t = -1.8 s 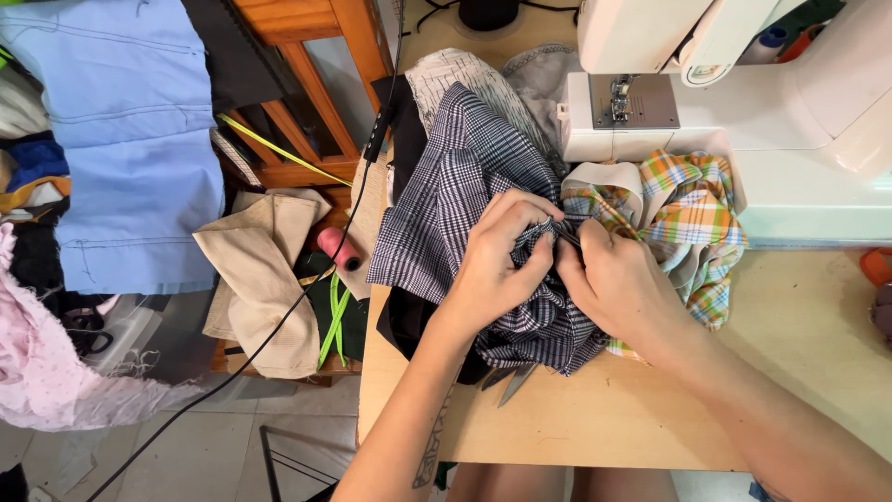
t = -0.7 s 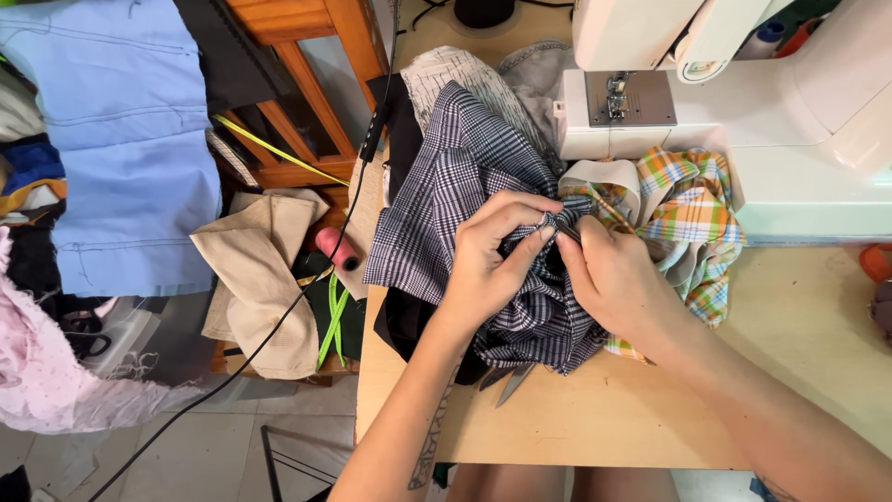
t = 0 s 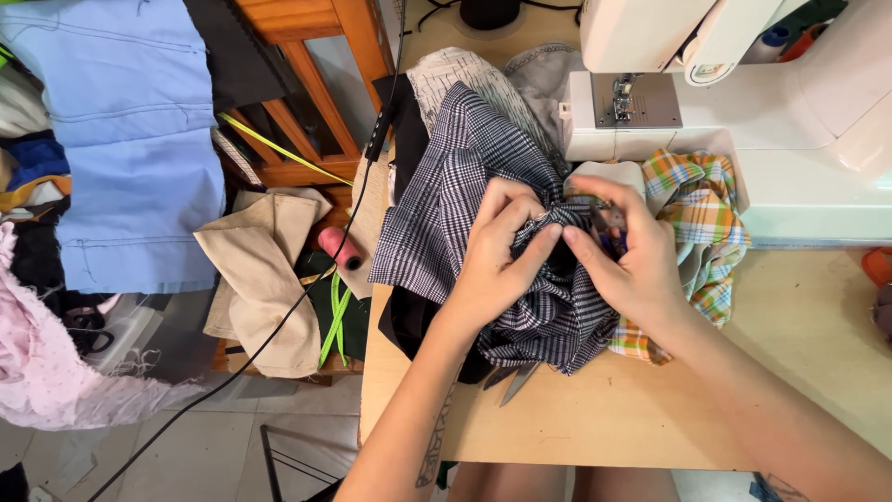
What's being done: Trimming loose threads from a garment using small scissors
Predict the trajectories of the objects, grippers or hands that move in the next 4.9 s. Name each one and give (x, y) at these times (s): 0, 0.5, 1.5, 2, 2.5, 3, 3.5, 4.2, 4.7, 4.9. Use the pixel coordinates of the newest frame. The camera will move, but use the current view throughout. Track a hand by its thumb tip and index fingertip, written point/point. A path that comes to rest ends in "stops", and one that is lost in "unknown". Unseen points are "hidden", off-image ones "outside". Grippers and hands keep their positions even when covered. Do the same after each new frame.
small dark thread snips: (613, 230) (648, 202) (620, 234) (632, 227) (588, 229) (586, 231) (577, 230) (615, 230) (662, 192) (649, 207)
left hand: (554, 225)/(543, 228) (555, 231)/(566, 234) (566, 233)/(565, 214) (566, 243)/(567, 250) (553, 222)/(553, 234) (550, 225)/(552, 234) (557, 232)/(558, 238) (553, 233)/(546, 236) (559, 229)/(540, 253) (536, 233)/(524, 242)
right hand: (570, 224)/(580, 207) (608, 194)/(611, 189) (584, 225)/(584, 228) (591, 211)/(590, 216) (579, 226)/(576, 237) (582, 231)/(589, 251) (575, 234)/(590, 247) (577, 219)/(583, 217) (634, 180)/(627, 188) (605, 199)/(607, 200)

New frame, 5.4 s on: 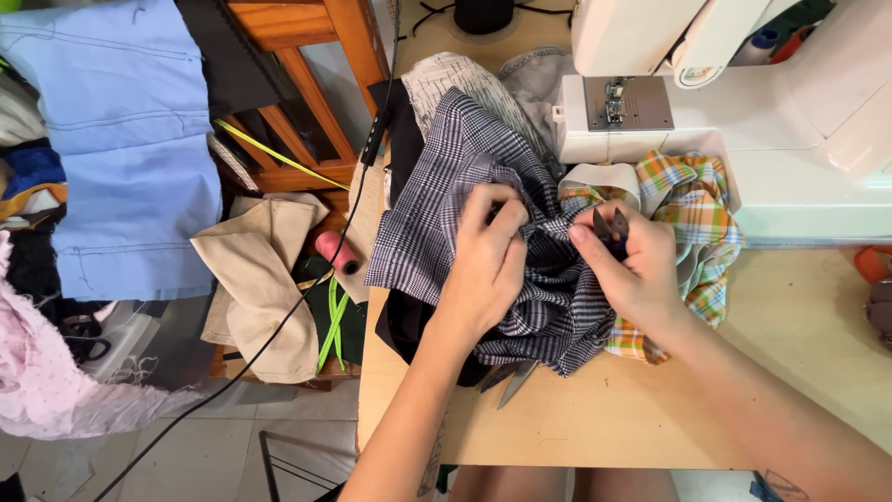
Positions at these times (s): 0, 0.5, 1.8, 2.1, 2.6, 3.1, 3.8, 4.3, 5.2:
small dark thread snips: (613, 233) (616, 235) (626, 232) (613, 229) (576, 233) (572, 233) (569, 233) (613, 223) (612, 243)
left hand: (511, 236)/(526, 232) (541, 233)/(539, 240) (567, 249)/(559, 265) (567, 246)/(560, 264) (547, 231)/(542, 246) (550, 233)/(542, 248) (556, 236)/(550, 249) (558, 239)/(547, 250) (565, 244)/(552, 241)
right hand: (575, 223)/(574, 233) (581, 221)/(580, 232) (602, 216)/(600, 222) (585, 217)/(584, 218) (571, 233)/(571, 247) (570, 234)/(576, 253) (568, 240)/(576, 245) (570, 219)/(575, 196) (582, 227)/(580, 233)

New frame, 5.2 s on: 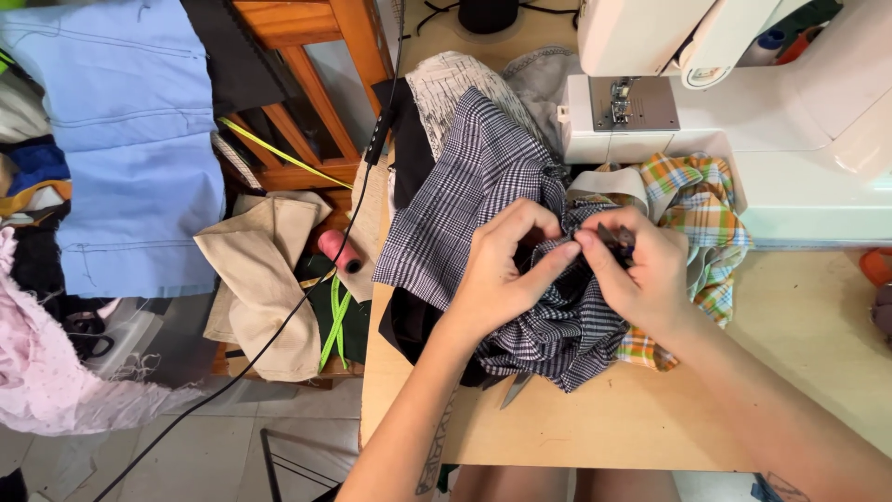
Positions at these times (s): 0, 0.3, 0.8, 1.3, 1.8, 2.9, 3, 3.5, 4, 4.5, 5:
small dark thread snips: (617, 244) (612, 249) (613, 230) (581, 233) (573, 236) (624, 233) (624, 233) (662, 200) (629, 236) (647, 219) (625, 228)
left hand: (571, 245)/(558, 241) (557, 234)/(562, 226) (565, 237)/(560, 247) (553, 226)/(550, 234) (551, 228)/(547, 238) (561, 232)/(557, 241) (558, 234)/(555, 237) (561, 236)/(554, 254) (530, 242)/(545, 232) (565, 239)/(559, 248) (563, 237)/(565, 250)
right hand: (588, 228)/(586, 234) (587, 226)/(585, 225) (582, 222)/(578, 221) (577, 228)/(576, 251) (572, 236)/(583, 240) (598, 228)/(585, 219) (569, 238)/(571, 200) (614, 190)/(617, 190) (573, 234)/(569, 225) (603, 218)/(595, 224) (574, 224)/(588, 207)

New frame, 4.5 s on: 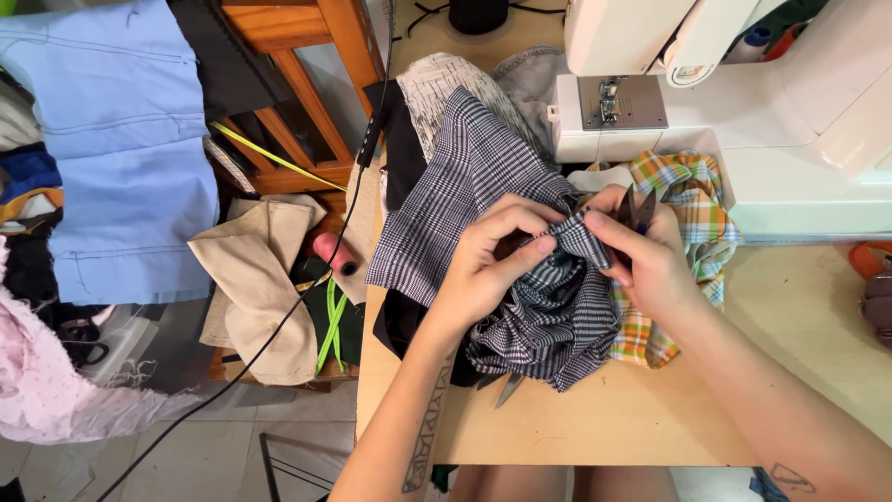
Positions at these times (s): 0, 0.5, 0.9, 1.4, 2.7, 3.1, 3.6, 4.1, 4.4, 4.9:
small dark thread snips: (636, 216) (614, 225) (572, 226) (567, 226) (568, 229) (570, 224) (570, 225) (610, 224) (632, 213) (655, 194)
left hand: (553, 238)/(548, 247) (551, 236)/(554, 249) (541, 224)/(545, 235) (540, 223)/(548, 235) (535, 224)/(542, 232) (544, 231)/(547, 238) (547, 232)/(550, 239) (545, 233)/(543, 239) (542, 235)/(539, 249) (556, 242)/(540, 245)
right hand: (591, 216)/(585, 222) (563, 223)/(577, 205) (588, 224)/(567, 257) (584, 214)/(576, 263) (568, 221)/(561, 244) (568, 223)/(566, 252) (569, 225)/(568, 254) (561, 235)/(561, 194) (582, 207)/(583, 203) (611, 188)/(606, 183)

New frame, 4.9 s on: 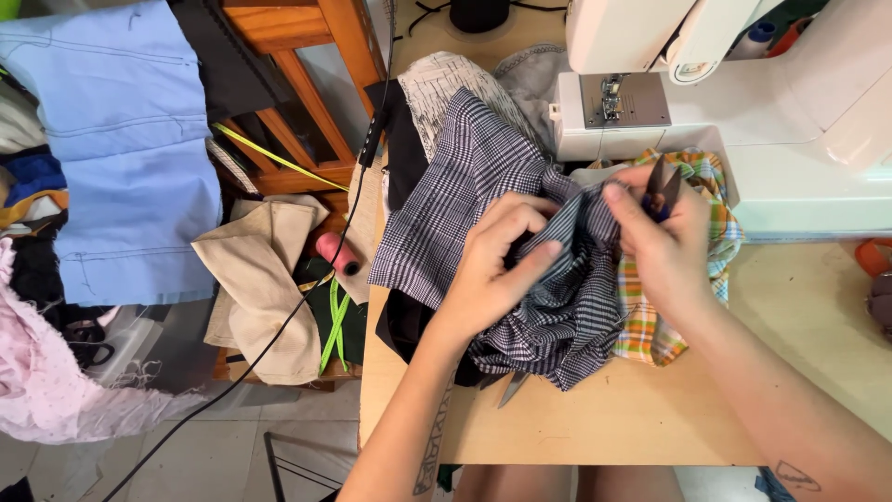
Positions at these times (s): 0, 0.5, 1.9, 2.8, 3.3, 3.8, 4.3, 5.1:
black and white checked garment: (485, 226) (511, 220) (489, 219) stops
small dark thread snips: (659, 194) (735, 172) (603, 224) (616, 233) (623, 216) (617, 238) (614, 220) (588, 206)
left hand: (559, 242)/(543, 246) (532, 262)/(538, 220) (567, 188)/(578, 169) (561, 212)/(565, 216) (562, 214)/(564, 220) (551, 204)/(554, 214) (548, 205)/(545, 224) (552, 204)/(549, 220)
right hand: (614, 188)/(610, 183) (701, 150)/(700, 168) (585, 225)/(580, 233) (565, 219)/(589, 217) (585, 209)/(588, 209) (575, 217)/(579, 214) (566, 221)/(577, 203) (588, 216)/(575, 235)

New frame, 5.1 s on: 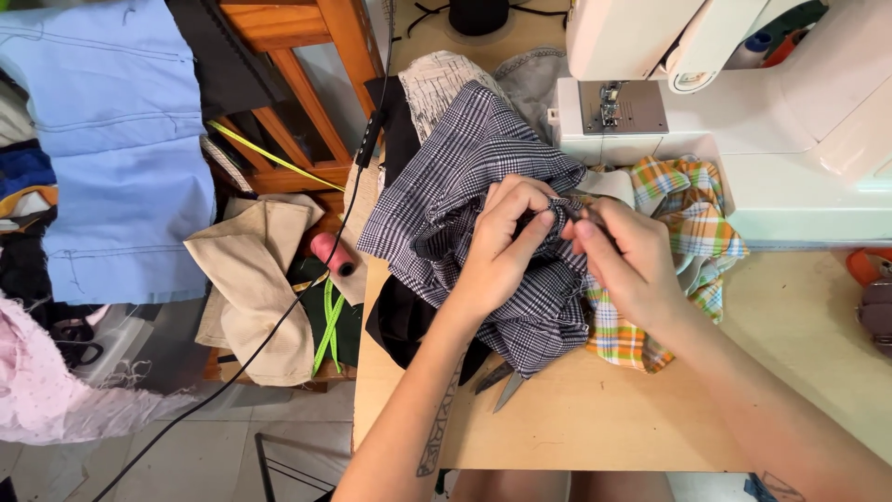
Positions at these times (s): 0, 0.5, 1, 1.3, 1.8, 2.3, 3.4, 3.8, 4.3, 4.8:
small dark thread snips: (585, 212) (583, 219) (579, 219) (574, 214) (576, 217) (582, 210) (609, 226) (612, 225) (614, 222) (639, 211)
left hand: (550, 210)/(547, 226) (549, 212)/(549, 228) (553, 211)/(550, 227) (550, 210)/(546, 226) (554, 214)/(553, 229) (555, 220)/(553, 229) (564, 223)/(565, 217) (554, 212)/(558, 216) (554, 219)/(555, 228) (552, 211)/(553, 225)
right hand: (586, 222)/(572, 240) (577, 218)/(581, 251) (576, 217)/(575, 240) (579, 220)/(567, 230) (574, 216)/(570, 225) (583, 214)/(574, 239) (558, 230)/(579, 216) (570, 215)/(586, 218) (572, 223)/(585, 221) (608, 200)/(613, 185)

